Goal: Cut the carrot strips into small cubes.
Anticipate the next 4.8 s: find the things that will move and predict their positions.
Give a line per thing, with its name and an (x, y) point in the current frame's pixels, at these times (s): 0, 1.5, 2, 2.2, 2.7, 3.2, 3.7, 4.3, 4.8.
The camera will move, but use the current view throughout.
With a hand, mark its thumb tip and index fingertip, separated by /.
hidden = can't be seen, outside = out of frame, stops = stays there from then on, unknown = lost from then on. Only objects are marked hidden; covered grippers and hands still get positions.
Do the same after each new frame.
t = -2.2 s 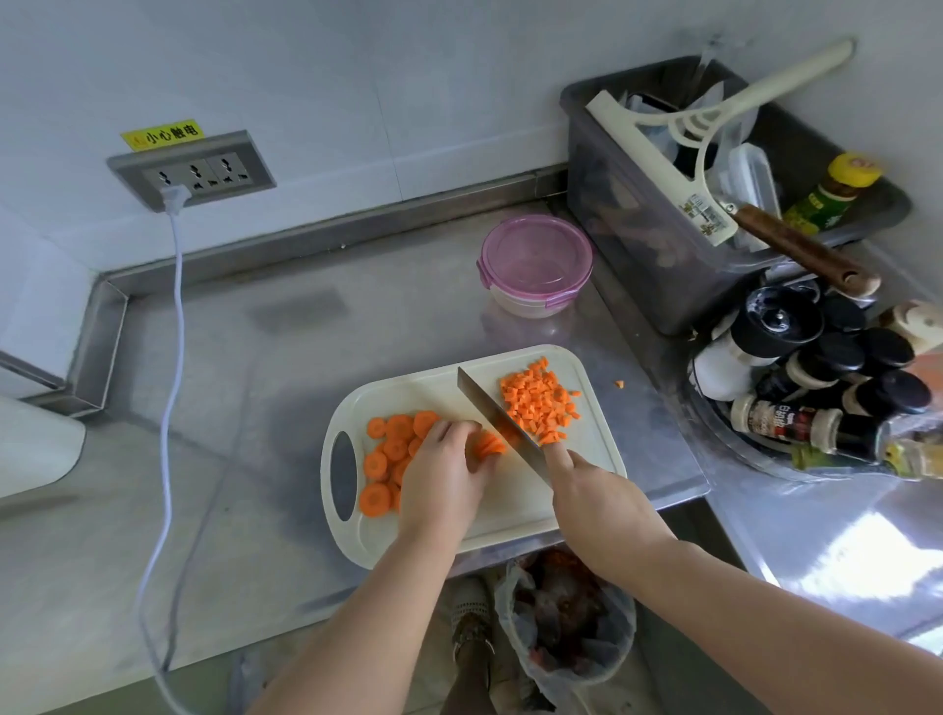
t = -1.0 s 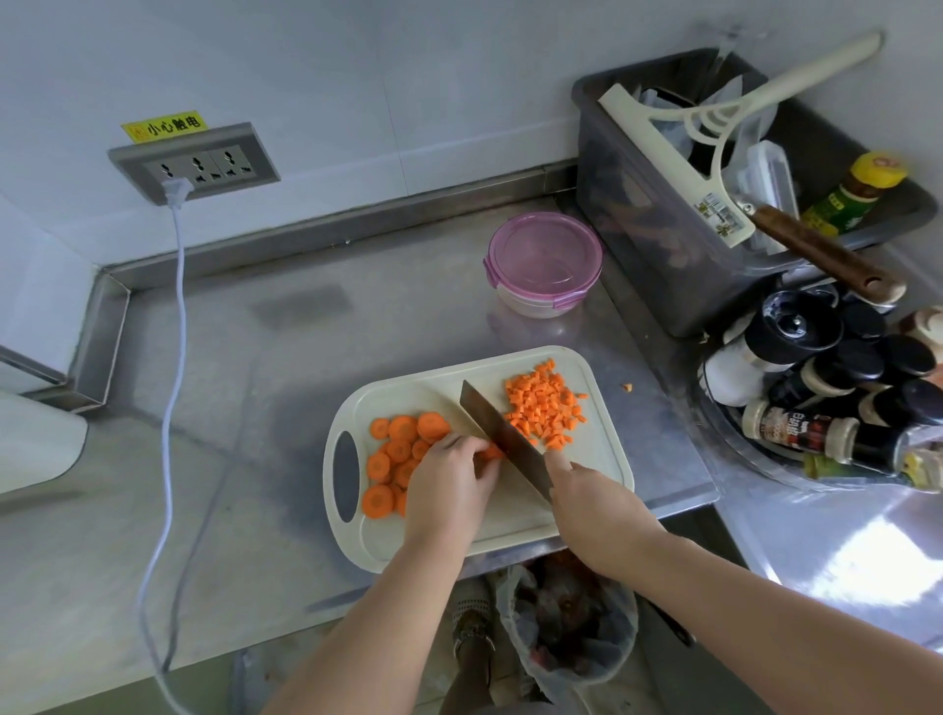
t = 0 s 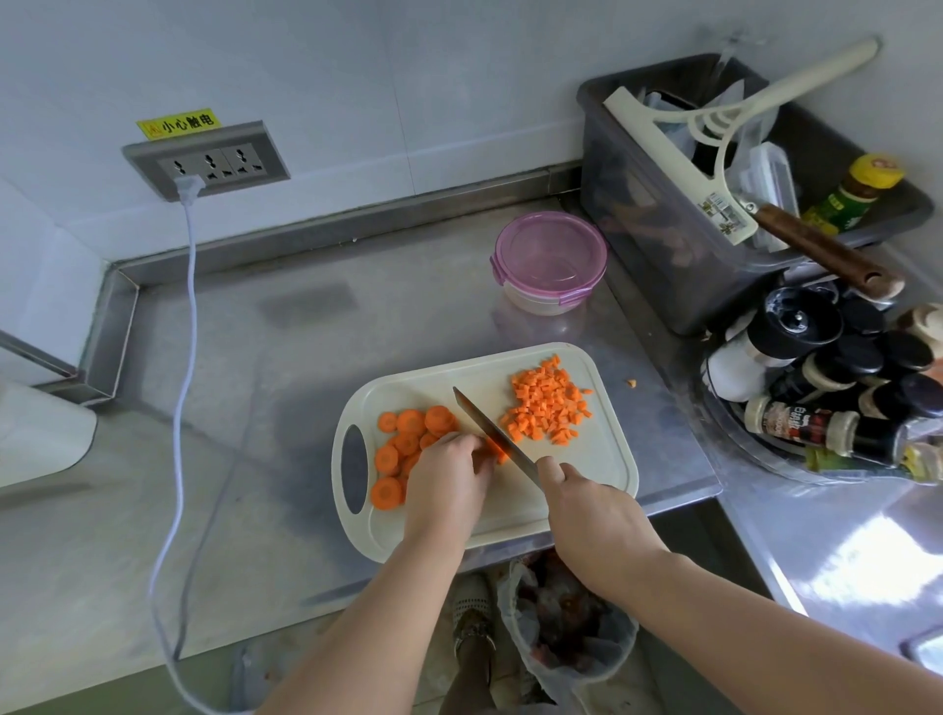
cleaver with black handle: (520, 458) (559, 412) (569, 416) (566, 431) (566, 430) (556, 397) (539, 382) (536, 390) (526, 394)
pile of diced carrot: (548, 401) (548, 401) (548, 398) (554, 388) (570, 382) (534, 400) stops
bunch of carrot strips: (497, 451) (524, 419) (528, 420) hidden hidden hidden hidden hidden hidden
small round carrot slice: (410, 422) (410, 422) (410, 422) (410, 422) (410, 422) (410, 422) (407, 421) (403, 421) (384, 417)
left hand: (493, 446)/(489, 440) (534, 415)/(528, 398) (434, 353)/(446, 339) (487, 363)/(523, 371) (510, 391)/(552, 397) (384, 378)/(410, 361) (449, 433)/(444, 388) (421, 433)/(416, 407) (394, 416)/(388, 390)
right hand: (577, 516)/(541, 472) (597, 449)/(584, 425) (632, 488)/(593, 436) (662, 493)/(603, 443) (647, 483)/(602, 445) (585, 414)/(564, 387) (561, 398)/(542, 380) (560, 404)/(541, 387) (548, 405)/(533, 395)

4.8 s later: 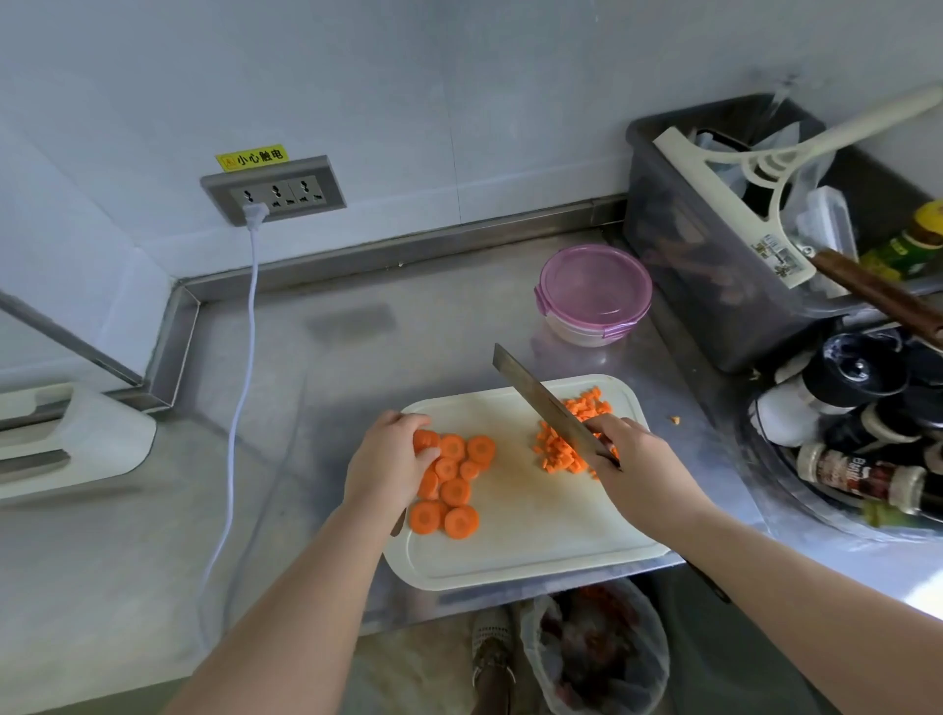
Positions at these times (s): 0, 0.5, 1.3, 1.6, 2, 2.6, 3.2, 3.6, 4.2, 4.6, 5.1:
cleaver with black handle: (569, 427) (579, 428) (591, 433) (586, 440) (572, 448) (583, 449) (573, 476) (558, 489) (553, 482) stops
round carrot slice: (480, 450) (480, 450) (494, 437) (508, 506) (508, 504) (508, 504) (518, 497) (518, 491) (528, 486) stops
round carrot slice: (424, 517) (424, 517) (424, 517) (424, 518) (423, 518) (492, 500) (515, 493) (516, 488) (527, 483) stops
left hand: (434, 440)/(430, 414) (447, 429)/(460, 428) (492, 434)/(500, 427) (523, 514)/(525, 485) (436, 535)/(422, 496) (502, 501)/(499, 466) (520, 498)/(521, 457) (519, 488)/(511, 462) (517, 469)/(513, 459) stops
right hand: (591, 440)/(575, 428) (599, 442)/(584, 431) (611, 447)/(594, 434) (608, 453)/(588, 439) (597, 466)/(576, 445) (608, 468)/(587, 453) (606, 498)/(584, 480) (587, 519)/(568, 484) (582, 528)/(564, 496) stops

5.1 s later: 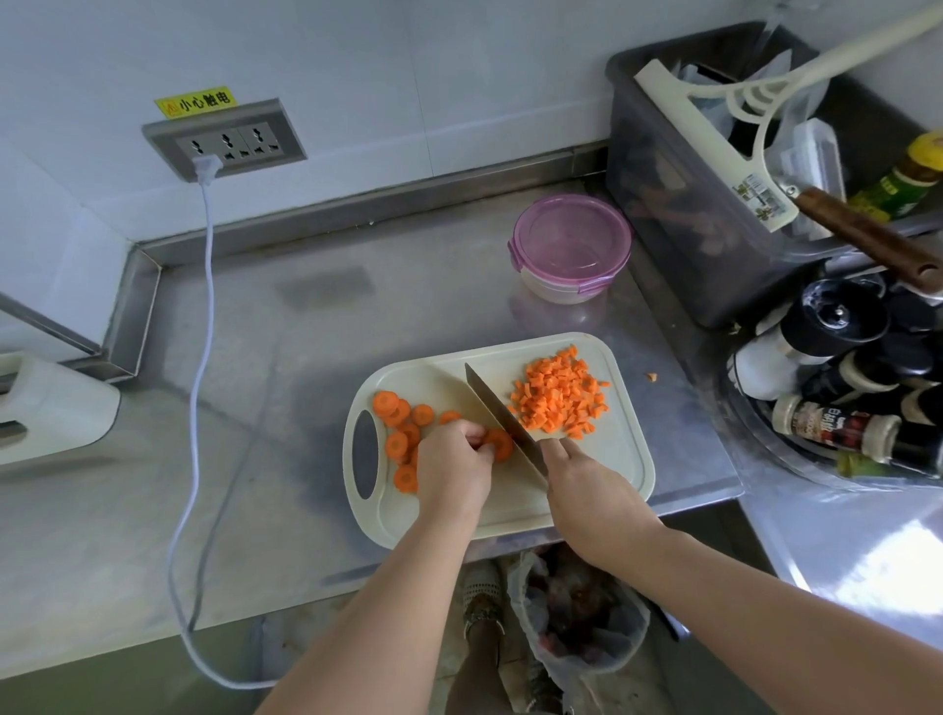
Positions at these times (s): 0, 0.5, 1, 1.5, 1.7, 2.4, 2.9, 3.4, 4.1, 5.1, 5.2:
right hand: (560, 485)/(538, 451) (555, 502)/(532, 455) (559, 504)/(532, 456) (564, 496)/(534, 452) (556, 506)/(531, 461) (553, 494)/(526, 448) (566, 504)/(536, 461) (561, 511)/(533, 463) (562, 511)/(529, 456) (551, 512)/(528, 471) (549, 512)/(528, 468)

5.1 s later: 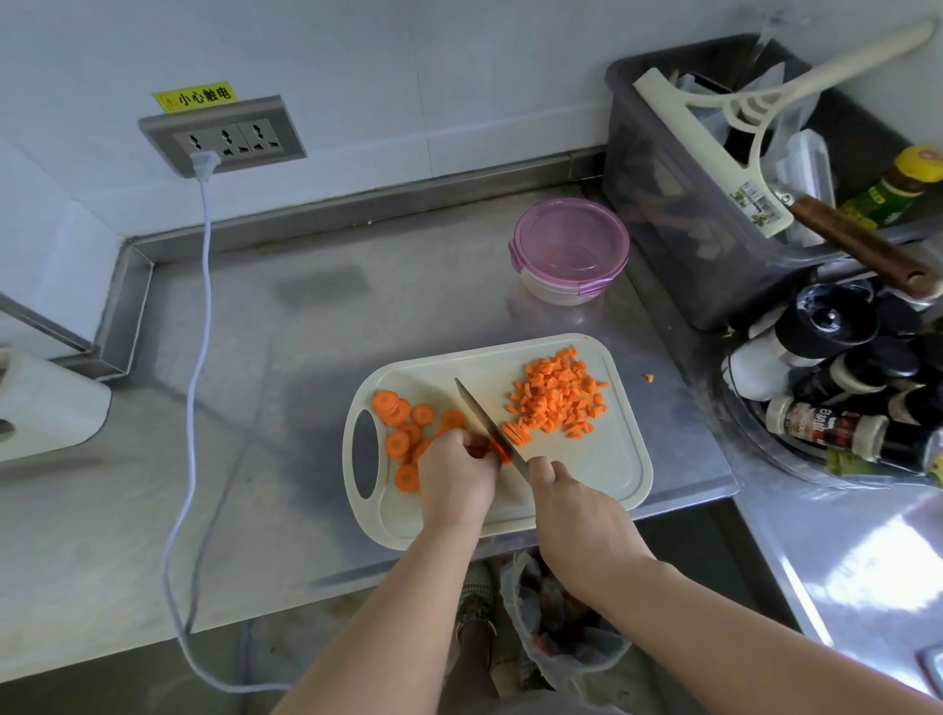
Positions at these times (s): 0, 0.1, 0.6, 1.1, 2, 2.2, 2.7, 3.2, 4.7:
cleaver with black handle: (513, 453) (513, 453) (510, 452) (510, 453) (503, 452) (505, 455) (524, 455) (536, 465) (544, 460)
round carrot slice: (511, 439) (511, 440) (513, 437) (512, 438) (514, 436) (514, 435) (515, 437) (521, 441) (500, 457)
left hand: (494, 441)/(493, 438) (494, 441)/(493, 438) (490, 442)/(490, 442) (495, 442)/(490, 441) (495, 441)/(487, 444) (493, 446)/(489, 449) (389, 391)/(399, 383) (504, 432)/(521, 424) (495, 452)/(503, 445)
right hand: (553, 510)/(529, 470) (551, 511)/(529, 468) (556, 511)/(527, 463) (546, 505)/(525, 469) (539, 518)/(517, 469) (545, 513)/(520, 474) (622, 539)/(567, 471) (622, 538)/(568, 472) (571, 472)/(553, 468)

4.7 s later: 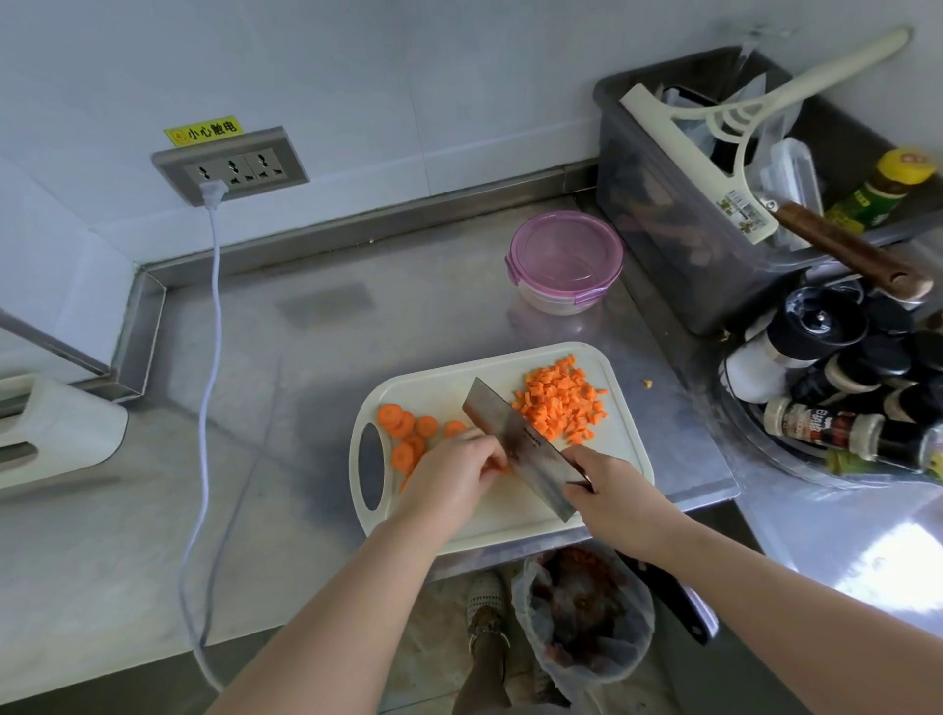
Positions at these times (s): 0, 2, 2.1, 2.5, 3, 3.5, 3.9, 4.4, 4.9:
cleaver with black handle: (545, 467) (600, 426) (594, 426) (572, 427) (549, 448) (545, 441) (550, 440) (555, 435) (578, 424)
round carrot slice: (502, 466) hidden (510, 452) (500, 437) (497, 435) (497, 434) (502, 425) stops
right hand: (572, 478)/(554, 475) (611, 442)/(594, 432) (610, 444)/(587, 433) (592, 444)/(572, 430) (574, 460)/(558, 450) (568, 460)/(553, 431) (570, 456)/(559, 429) (582, 455)/(566, 430) (605, 447)/(588, 433)

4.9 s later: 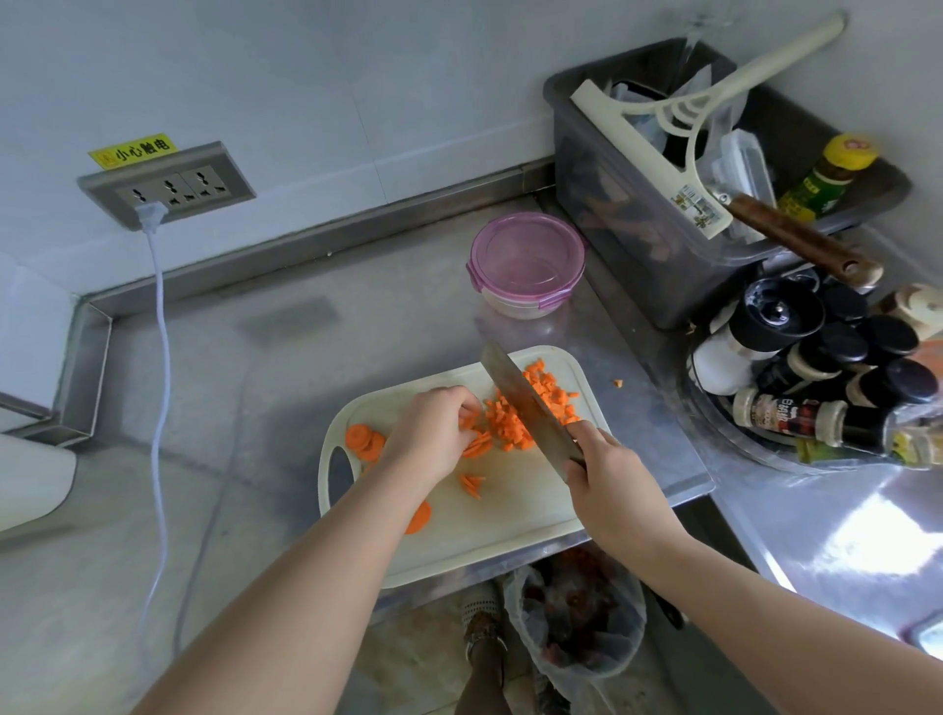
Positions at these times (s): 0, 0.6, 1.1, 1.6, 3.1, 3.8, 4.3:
cleaver with black handle: (550, 432) (572, 419) (536, 449) (519, 459) (507, 451) stops
left hand: (467, 429)/(476, 404) (508, 438)/(513, 383) (483, 447)/(464, 403) (465, 443)/(453, 423) (480, 456)/(462, 421) (476, 453)/(460, 423) (466, 454)/(460, 426)
right hand: (578, 454)/(560, 441) (597, 440)/(580, 425) (570, 471)/(545, 444) (550, 479)/(527, 446) (526, 466)/(513, 433) (531, 479)/(514, 447) (528, 478)/(510, 448)

